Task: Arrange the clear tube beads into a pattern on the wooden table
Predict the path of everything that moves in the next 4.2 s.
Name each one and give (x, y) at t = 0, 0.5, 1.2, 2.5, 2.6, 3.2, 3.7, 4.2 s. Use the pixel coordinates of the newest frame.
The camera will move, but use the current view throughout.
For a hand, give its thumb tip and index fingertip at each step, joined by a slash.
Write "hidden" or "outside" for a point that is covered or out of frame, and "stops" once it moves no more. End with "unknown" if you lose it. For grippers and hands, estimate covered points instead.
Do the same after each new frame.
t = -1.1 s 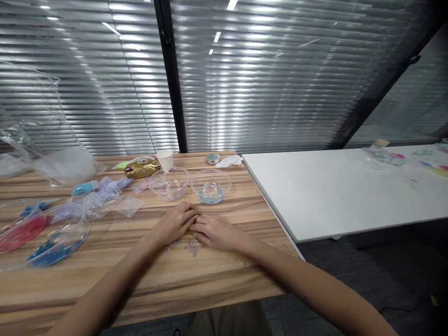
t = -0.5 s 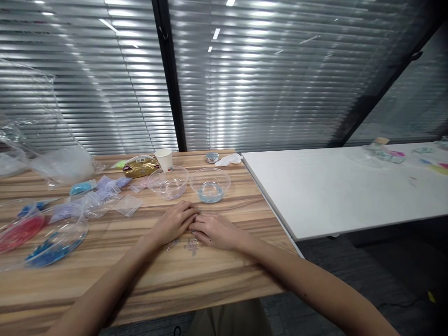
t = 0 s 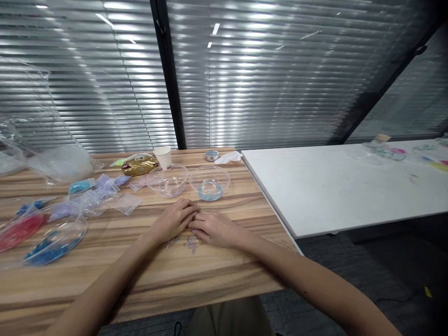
pile of clear tube beads: (190, 243) (190, 243) (190, 243) (190, 243) (190, 243) (190, 243) (190, 243) (176, 233)
left hand: (193, 215)/(201, 212) (194, 215)/(202, 211) (193, 215)/(202, 212) (195, 214)/(200, 217) (196, 215)/(202, 217) (204, 224)/(208, 224) (205, 227)/(209, 227) (217, 266)/(233, 238)
right hand: (194, 231)/(192, 231) (194, 231)/(193, 231) (194, 231)/(192, 231) (196, 231)/(196, 233) (196, 229)/(198, 232) (204, 216)/(196, 214) (206, 216)/(198, 213) (213, 192)/(208, 192)

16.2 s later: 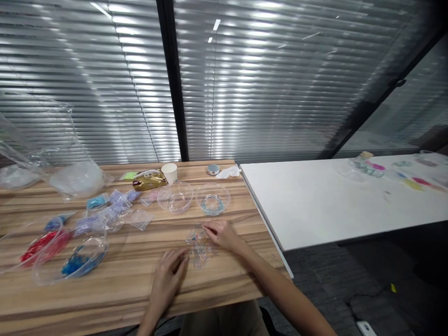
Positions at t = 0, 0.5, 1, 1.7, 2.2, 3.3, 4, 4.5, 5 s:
right hand: (206, 229)/(201, 229) (207, 229)/(201, 228) (206, 231)/(201, 231) (204, 233)/(201, 235) (201, 237)/(197, 235) (200, 239)/(201, 240) stops

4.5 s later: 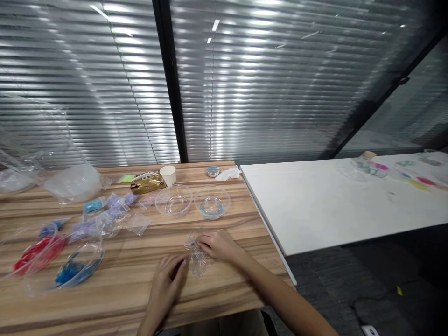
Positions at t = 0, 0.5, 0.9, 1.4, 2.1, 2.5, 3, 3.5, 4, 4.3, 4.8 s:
left hand: (187, 263)/(191, 258) (187, 263)/(191, 258) (187, 263)/(191, 258) (187, 263)/(190, 258) (187, 265)/(190, 260) (187, 264)/(190, 260) (187, 263)/(189, 259) (188, 259)/(191, 257) (187, 259)/(192, 255) (193, 264)/(195, 248) (194, 295)/(187, 266)
right hand: (200, 244)/(198, 244) (199, 244)/(198, 244) (198, 244)/(197, 243) (199, 244)/(197, 242) (200, 244)/(198, 244) (200, 241)/(200, 241) (200, 240)/(198, 241) (208, 232)/(201, 231) (217, 224)/(211, 223) (220, 219)/(215, 220) (215, 225)/(210, 226)

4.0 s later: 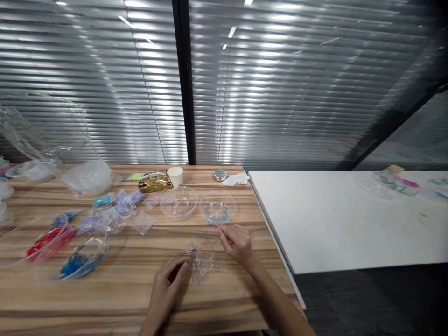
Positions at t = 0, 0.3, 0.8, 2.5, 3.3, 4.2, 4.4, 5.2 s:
left hand: (187, 264)/(192, 260) (194, 270)/(197, 253) (191, 303)/(186, 271) (180, 327)/(193, 311) (211, 288)/(217, 263) (199, 299)/(199, 270) (200, 295)/(194, 266) (193, 298)/(190, 272)

